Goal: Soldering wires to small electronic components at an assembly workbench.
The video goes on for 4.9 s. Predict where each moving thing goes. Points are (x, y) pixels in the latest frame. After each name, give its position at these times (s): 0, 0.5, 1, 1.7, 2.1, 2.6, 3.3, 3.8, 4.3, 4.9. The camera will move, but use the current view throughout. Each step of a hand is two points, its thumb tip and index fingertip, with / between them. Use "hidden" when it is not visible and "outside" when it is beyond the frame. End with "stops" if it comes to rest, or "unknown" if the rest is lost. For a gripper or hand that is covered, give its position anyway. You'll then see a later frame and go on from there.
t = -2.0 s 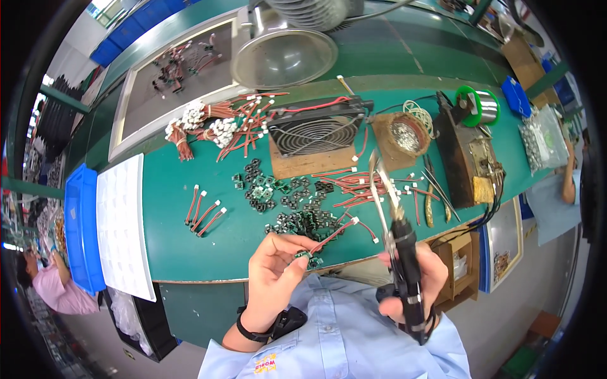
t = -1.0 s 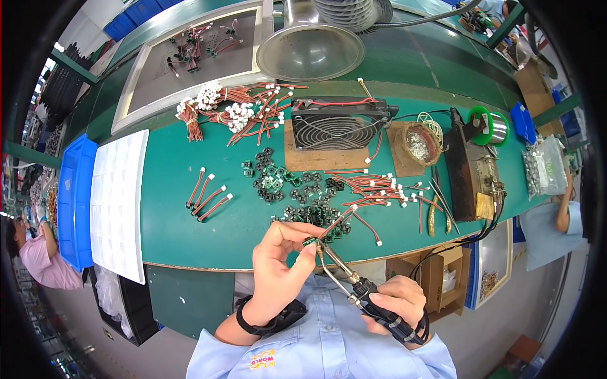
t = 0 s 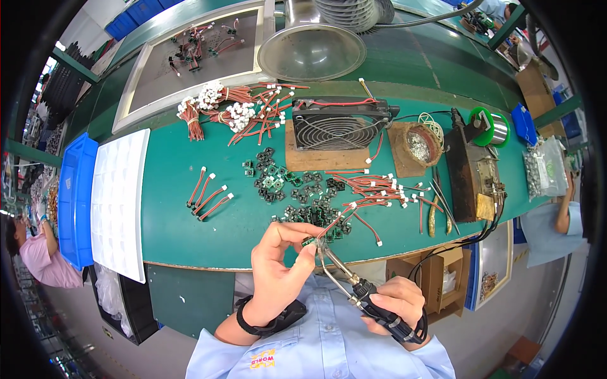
black soldering iron with solder feed tube: (367, 293) (368, 293) (424, 211) (368, 295) (391, 281) (419, 262) (393, 208) (393, 224) (389, 223) (372, 230)
small green circuit board with red lead: (311, 244) (311, 243) (308, 260) (305, 244) (305, 245) (307, 248) (287, 242) (332, 259) (332, 265) (327, 273)
red and black wire with white connector: (369, 226) (369, 226) (369, 226) (369, 226) (369, 226) (369, 226) (364, 222) (355, 265) (368, 268) (353, 285)
left hand: (312, 247)/(304, 241) (311, 247)/(303, 241) (305, 256)/(300, 249) (308, 248)/(297, 243) (308, 249)/(298, 244) (307, 250)/(298, 244) (286, 242)/(280, 235) (326, 265)/(333, 251) (328, 272)/(331, 256) (317, 275)/(330, 258)
right hand: (361, 316)/(370, 296) (363, 317)/(373, 296) (414, 216)/(431, 194) (360, 319)/(369, 304) unknown

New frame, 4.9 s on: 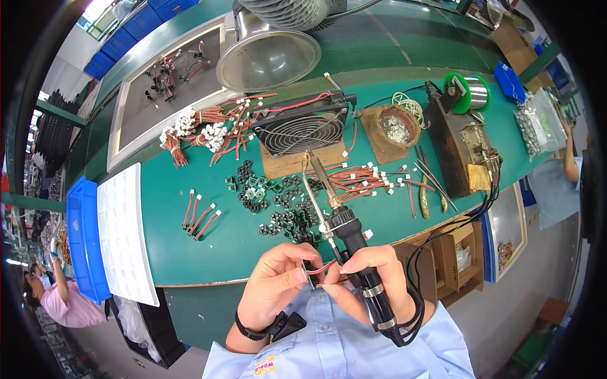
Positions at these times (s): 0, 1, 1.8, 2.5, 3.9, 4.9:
black soldering iron with solder feed tube: (346, 226) (336, 232) (342, 221) (360, 287) (358, 283) (388, 286)
small green circuit board with red lead: (309, 274) (307, 275) (306, 275) (279, 238) (283, 240) (272, 241)
red and black wire with white connector: (330, 283) (326, 286) (330, 278) (311, 216) (312, 215) (315, 223)
left hand: (299, 277)/(311, 258) (298, 273)/(307, 260) (301, 279)/(301, 265) (275, 239)/(272, 238) (282, 241)/(276, 241) (271, 241)/(268, 243)
right hand: (325, 287)/(350, 264) (318, 291)/(337, 269) (322, 287)/(340, 255) (355, 312)/(363, 289) (354, 313)/(362, 287) (372, 310)/(384, 288)

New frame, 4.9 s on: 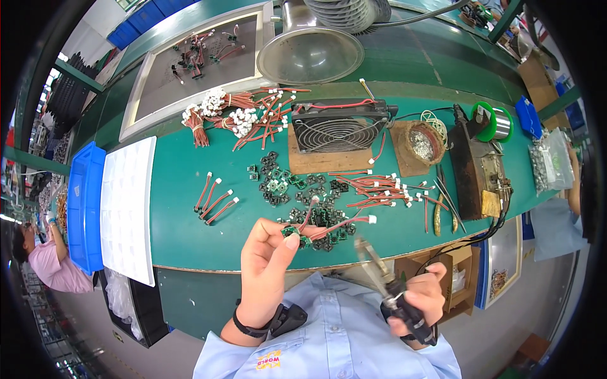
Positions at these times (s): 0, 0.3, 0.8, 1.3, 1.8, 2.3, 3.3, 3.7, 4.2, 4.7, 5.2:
black soldering iron with solder feed tube: (397, 295) (431, 239) (388, 193) (400, 213) (384, 237) (400, 226) (389, 221) (379, 228) stops
small green circuit board with red lead: (297, 236) (259, 230) (205, 219) (216, 212) stops
red and black wire with white connector: (341, 224) (297, 219) (228, 210) (239, 199) stops
red and black wire with white connector: hidden hidden (366, 207) (365, 232) (353, 266) (376, 263) (368, 275) (359, 283) stops
small green circuit board: hidden hidden hidden hidden hidden (284, 225) (336, 274) (337, 283) stops
left hand: (295, 236)/(291, 238) (255, 229)/(256, 229) (205, 225)/(200, 222) (325, 251)/(322, 235) (340, 271)/(344, 265) (281, 234)/(277, 223) (326, 271)/(332, 262) (323, 274)/(341, 271) (326, 277)/(343, 271) (326, 277)/(342, 268) (327, 276)/(341, 266)
right hand: (379, 316)/(395, 296) (413, 257)/(434, 244) (378, 219)/(380, 201) (370, 231)/(391, 225) (355, 269)/(372, 257) (369, 266)/(401, 241) (354, 281)/(393, 251) (347, 287)/(383, 260) (346, 290)/(382, 266) (346, 287)/(385, 263) (349, 286)/(381, 260)

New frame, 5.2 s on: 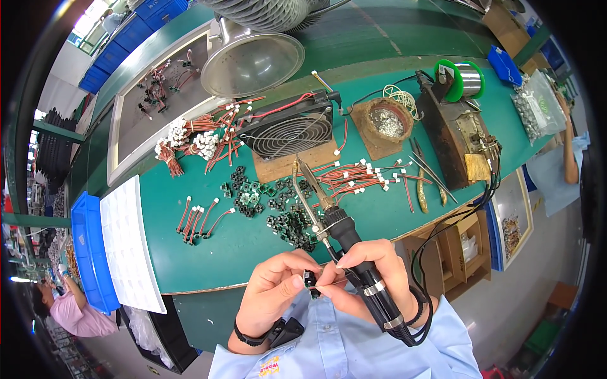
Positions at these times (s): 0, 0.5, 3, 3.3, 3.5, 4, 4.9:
black soldering iron with solder feed tube: (340, 225) (340, 223) (341, 224) (341, 224) (341, 225) (338, 230) (374, 209)
red and black wire with white connector: (332, 283) (332, 282) (333, 284) (333, 284) (334, 285) (335, 288) (334, 256)
small green circuit board: (311, 283) hidden (313, 284) (313, 284) (313, 285) (313, 289) (306, 271)
right hand: (323, 287)/(345, 257) (325, 286)/(346, 256) (324, 289)/(346, 259) (324, 289)/(346, 261) (325, 289)/(348, 262) (324, 296)/(345, 268) (338, 271)/(361, 244)

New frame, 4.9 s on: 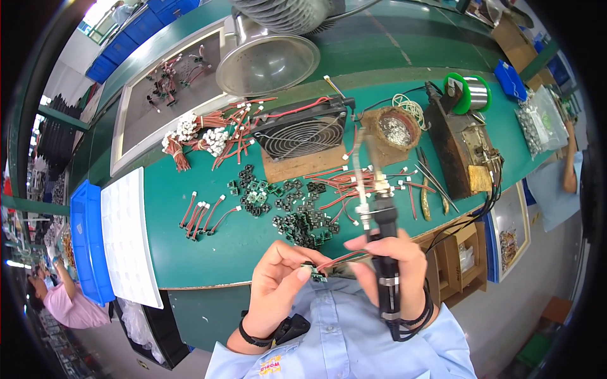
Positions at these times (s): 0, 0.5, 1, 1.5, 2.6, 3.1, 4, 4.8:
black soldering iron with solder feed tube: (384, 214) (373, 287) (359, 291) (360, 288) (367, 289) (419, 191) (354, 190) (358, 192)
red and black wire with white connector: (343, 258) (321, 223) (323, 223) (325, 221) (321, 218) (310, 232) (267, 224) (275, 220)
small green circuit board: (314, 272) (295, 245) (298, 246) (300, 244) (299, 245) (277, 251) (249, 250) (258, 247)
left hand: (309, 271)/(306, 265) (291, 244)/(287, 246) (295, 246)/(290, 247) (297, 244)/(292, 246) (293, 244)/(290, 245) (265, 247)/(268, 250) (241, 249)/(238, 251) (253, 249)/(249, 246)
right hand: (346, 273)/(371, 247) (363, 311)/(377, 289) (357, 311)/(358, 297) (358, 308)/(358, 296) (364, 308)/(371, 290) (403, 203)/(412, 184) (345, 214)/(349, 196) (353, 214)/(355, 196)

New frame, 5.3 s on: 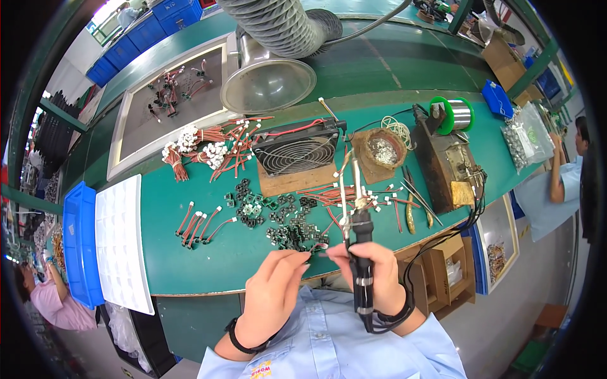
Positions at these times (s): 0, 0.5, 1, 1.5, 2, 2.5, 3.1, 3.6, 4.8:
black soldering iron with solder feed tube: (361, 226) (353, 233) (358, 225) (338, 232) (334, 232) stops
red and black wire with white connector: (324, 233) (328, 265) (329, 265) (318, 268) (315, 269) stops
small green circuit board: (305, 258) (306, 264) (306, 270) (304, 272) stops
red and black wire with white connector: (329, 254) (330, 274) (336, 274) (323, 283) (321, 284) (322, 285) (323, 284) stops
left hand: (298, 267)/(301, 257) (313, 282)/(318, 274) (305, 272)/(303, 254) (295, 269)/(304, 255) (293, 270)/(303, 257) (293, 270)/(303, 257) (293, 272)/(301, 258) stops
right hand: (334, 261)/(354, 244) (332, 271)/(348, 259) (333, 278)/(360, 244) (320, 282)/(340, 255) (316, 284)/(336, 259) (315, 286)/(336, 258) stops

